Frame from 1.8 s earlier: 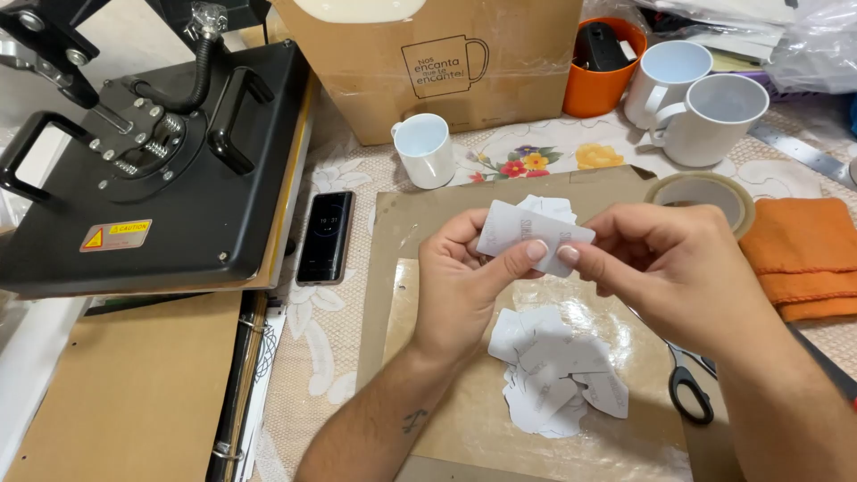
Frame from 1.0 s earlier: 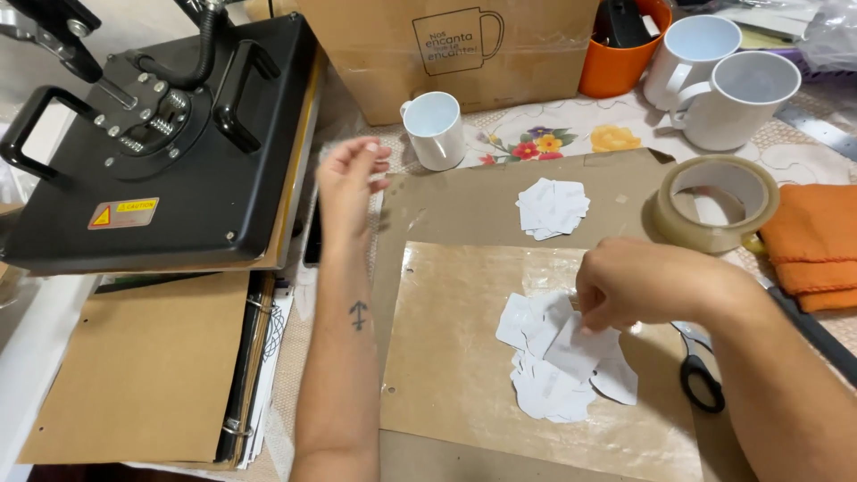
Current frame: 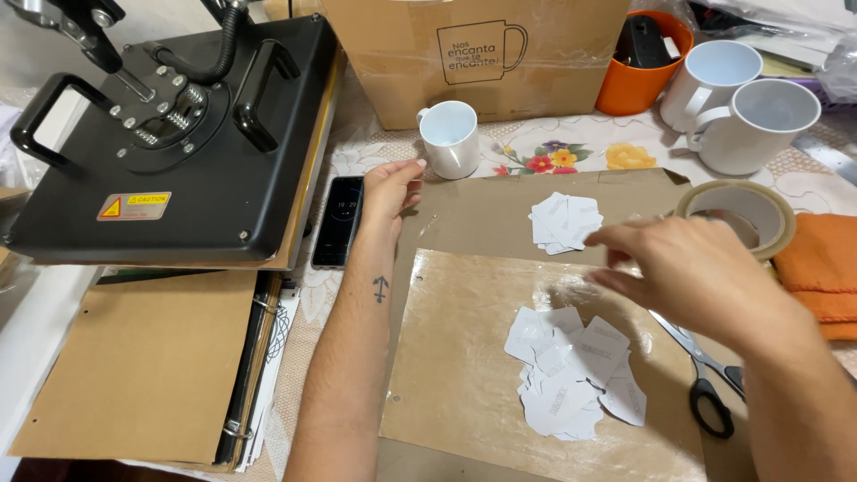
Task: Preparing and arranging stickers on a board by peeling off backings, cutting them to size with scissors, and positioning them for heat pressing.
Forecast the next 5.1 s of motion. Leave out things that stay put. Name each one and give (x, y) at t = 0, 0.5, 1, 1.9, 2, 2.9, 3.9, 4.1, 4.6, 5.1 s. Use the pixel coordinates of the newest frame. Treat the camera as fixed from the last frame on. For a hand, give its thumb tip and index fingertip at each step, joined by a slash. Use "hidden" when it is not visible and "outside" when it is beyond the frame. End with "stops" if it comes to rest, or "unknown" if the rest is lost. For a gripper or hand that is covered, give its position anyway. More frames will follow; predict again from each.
black-handled scissors: (702, 361) hidden hidden (706, 367) (716, 372) (705, 447) (732, 403) (734, 411) (727, 380) (716, 364)
strip of clear tape: hidden hidden (434, 141) (575, 281) (589, 292) (657, 350) (621, 291) (622, 310) (560, 274) (535, 289)
left hand: (425, 163)/(419, 164) (432, 165)/(428, 170) (428, 157)/(426, 159) (569, 279)/(567, 283) (581, 292)/(579, 295) (638, 343)/(626, 347) (608, 328)/(557, 190) (620, 318)/(608, 212) (554, 274)/(492, 175) (529, 291)/(451, 167)
right hand: (595, 276)/(599, 252) (465, 111)/(434, 112) (467, 109)/(451, 112) (713, 410)/(723, 358) (721, 404)/(720, 357) outside/(657, 435) (681, 388)/(692, 381) (677, 382)/(704, 375) (706, 417)/(704, 363) (591, 236)/(581, 203)

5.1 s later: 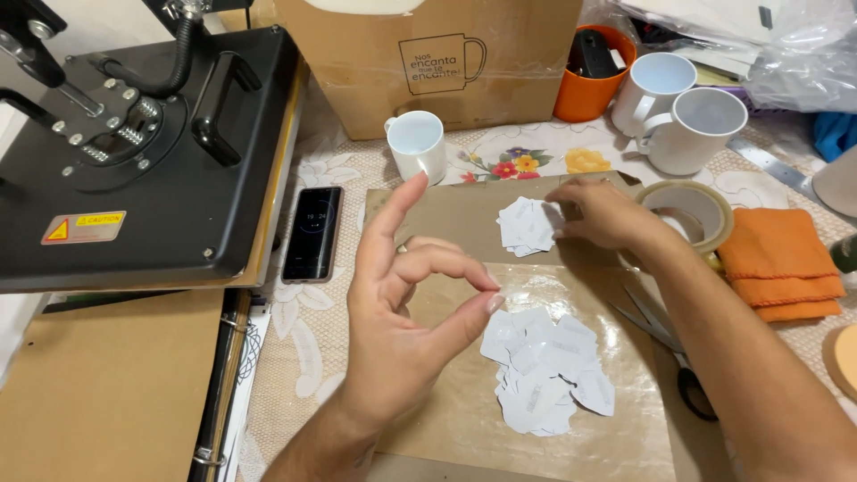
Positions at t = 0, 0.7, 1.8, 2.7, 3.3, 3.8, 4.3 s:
black-handled scissors: (675, 351) (675, 351) (675, 351) (675, 351) (695, 355) (716, 415) (621, 426)
white paper cutout: (538, 221) (555, 199) (578, 245) (554, 349) (554, 349) hidden hidden
strip of clear tape: (506, 291) (552, 252) hidden (495, 237) (528, 258) (547, 304) (559, 332)
left hand: (501, 293)/(419, 176) (520, 295)/(465, 182) (540, 299)/(483, 193) (490, 259)/(487, 252) (508, 275)/(510, 276) (537, 316)/(539, 311) (546, 339)/(545, 333)
right hand: (557, 235)/(546, 204) (584, 205)/(563, 193) (588, 252)/(588, 243) (535, 324)/(541, 280) (729, 395)/(698, 345) (657, 459)/(670, 394) (587, 464)/(591, 427)

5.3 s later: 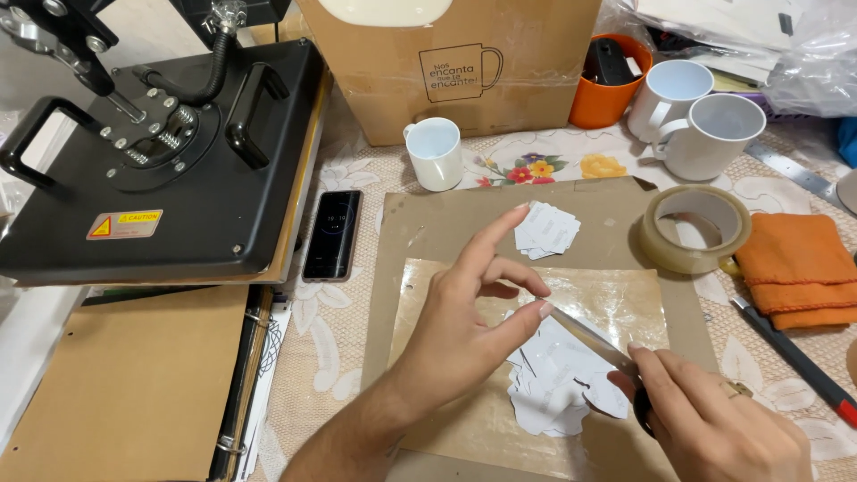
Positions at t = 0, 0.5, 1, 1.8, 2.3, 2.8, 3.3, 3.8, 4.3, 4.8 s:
black-handled scissors: (624, 364) (664, 362) (681, 364) stops
white paper cutout: hidden (547, 228) (532, 228) (524, 198) (538, 248) (555, 251) (565, 251) (553, 268) (559, 367) (570, 382)
strip of clear tape: (552, 301) (529, 278) (473, 270) (507, 266) hidden hidden hidden hidden hidden hidden
small piece of clear tape: hidden hidden hidden hidden hidden hidden hidden hidden (465, 237) (542, 265)
left hand: (546, 308)/(524, 208) (527, 280)/(477, 187) (469, 271)/(402, 181) (493, 284)/(436, 185) (514, 287)/(479, 197) (521, 291)/(485, 205) (528, 295)/(476, 200) (554, 308)/(446, 185) (470, 247)/(469, 216) (513, 290)/(526, 265)
right hand: (616, 366)/(641, 349) (675, 402)/(676, 361) (553, 244)/(525, 218) (563, 186)/(550, 203) (594, 250)/(558, 241) (604, 259)/(568, 246) (580, 273)/(569, 249) (570, 281)/(563, 265) (543, 355)/(560, 359) (556, 276)/(549, 258)

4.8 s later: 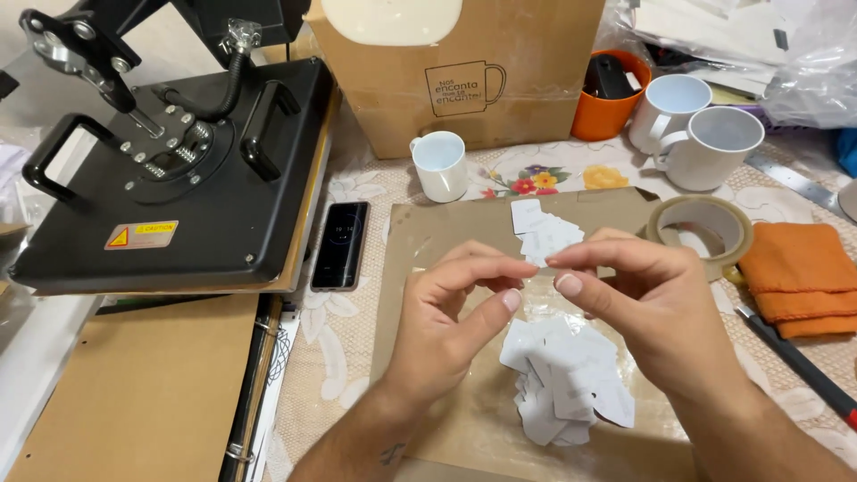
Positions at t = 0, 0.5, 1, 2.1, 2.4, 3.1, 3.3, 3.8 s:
white paper cutout with colorful print: hidden hidden hidden (547, 221) (555, 192) (575, 222) (561, 226) (581, 238)
small piece of clear tape: (545, 270) (644, 240) (680, 248) (691, 222) (681, 156) hidden hidden hidden
left hand: (517, 294)/(530, 270) (518, 239)/(522, 224) (540, 266)/(534, 246) (530, 228)/(537, 235) (543, 196)/(545, 202) (510, 231)/(539, 176) (531, 227)/(567, 204) (553, 244)/(590, 219)
right hand: (559, 282)/(552, 265) (668, 253)/(680, 240) (711, 264)/(716, 260) (712, 244)/(717, 235) (675, 213)/(687, 172) (624, 225)/(671, 153) (628, 221)/(663, 168) (597, 253)/(604, 256)

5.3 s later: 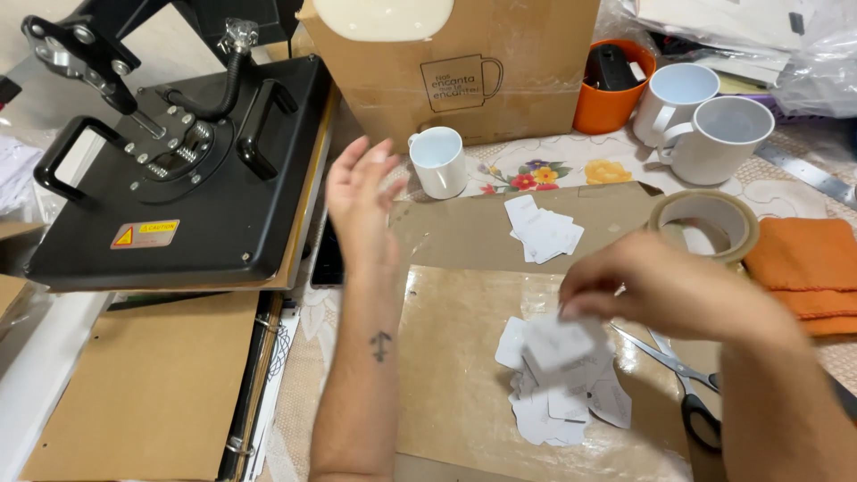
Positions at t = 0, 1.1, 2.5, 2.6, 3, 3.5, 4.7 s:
black-handled scissors: (676, 368) (676, 368) (676, 368) (676, 368) (676, 368) (677, 377) (725, 439)
white paper cutout with colorful print: (562, 348) (520, 370) stops
strip of clear tape: hidden (458, 183) (492, 245) (505, 247) (535, 267) (543, 271) (546, 291)
left hand: (382, 153)/(364, 142) (450, 179)/(449, 187) (462, 254)/(460, 260) (474, 247)/(469, 254) (510, 267)/(507, 240) (532, 275)/(524, 272) (530, 294)/(536, 287)
right hand: (568, 315)/(571, 317) (481, 189)/(469, 193) (512, 234)/(523, 238) (531, 246)/(537, 241) (560, 279)/(562, 269) (666, 399)/(675, 349) (675, 471)/(690, 403)

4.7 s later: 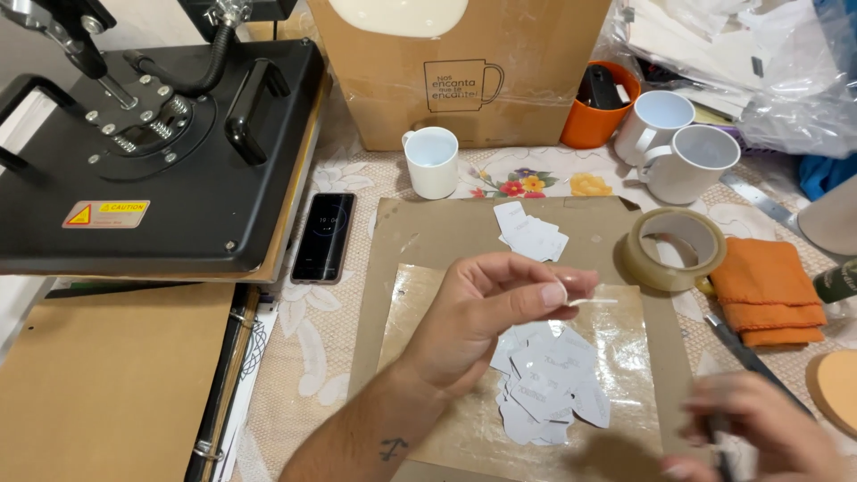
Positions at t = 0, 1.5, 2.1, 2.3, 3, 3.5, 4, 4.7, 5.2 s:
black-handled scissors: (720, 442) (632, 336) (656, 362) (683, 368) (726, 386) stops
white paper cutout: hidden hidden (522, 213) (522, 213) (489, 215) (556, 211) hidden hidden hidden
strip of clear tape: (576, 295) (572, 270) (541, 255) (456, 210) (365, 224) (554, 266) hidden hidden hidden
left hand: (560, 297)/(565, 290) (570, 282)/(517, 171) (539, 253)/(491, 164) (452, 211)/(349, 121) (343, 232)/(205, 144) (515, 279)/(480, 185) (560, 310)/(564, 261) (571, 307)/(581, 265) (577, 293)/(493, 189)
right hand: (662, 471)/(678, 408) (625, 329)/(649, 333) (673, 406)/(660, 360) (698, 419)/(700, 369) (499, 226)/(509, 200) (587, 235)/(575, 205) (632, 264)/(634, 283) (621, 264)/(649, 243) (582, 288)/(582, 276)

